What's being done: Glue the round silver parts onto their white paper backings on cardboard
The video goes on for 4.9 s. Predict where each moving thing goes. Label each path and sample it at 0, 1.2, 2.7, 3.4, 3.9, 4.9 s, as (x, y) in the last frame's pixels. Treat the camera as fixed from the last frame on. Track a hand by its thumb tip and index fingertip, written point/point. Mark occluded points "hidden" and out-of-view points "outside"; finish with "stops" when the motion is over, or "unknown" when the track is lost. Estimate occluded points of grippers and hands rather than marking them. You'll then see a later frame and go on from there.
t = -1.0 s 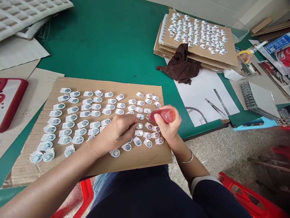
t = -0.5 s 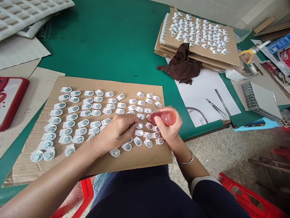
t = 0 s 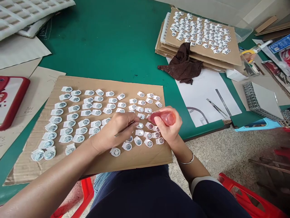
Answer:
red glue squeeze bottle: (164, 117) (162, 117) (164, 106) (153, 115) (151, 115) (151, 114)
metal tweezers: (126, 128) (124, 124) (127, 147) (140, 159) stops
left hand: (138, 124)/(141, 125) (137, 122)/(139, 122) (138, 138)/(144, 135) (140, 143)/(142, 142) (140, 143)/(142, 144) (140, 143)/(142, 141)
right hand: (155, 118)/(161, 113) (153, 118)/(159, 113) (161, 102)/(159, 102) (142, 117)/(146, 114) (139, 119)/(144, 115) (141, 115)/(145, 112)

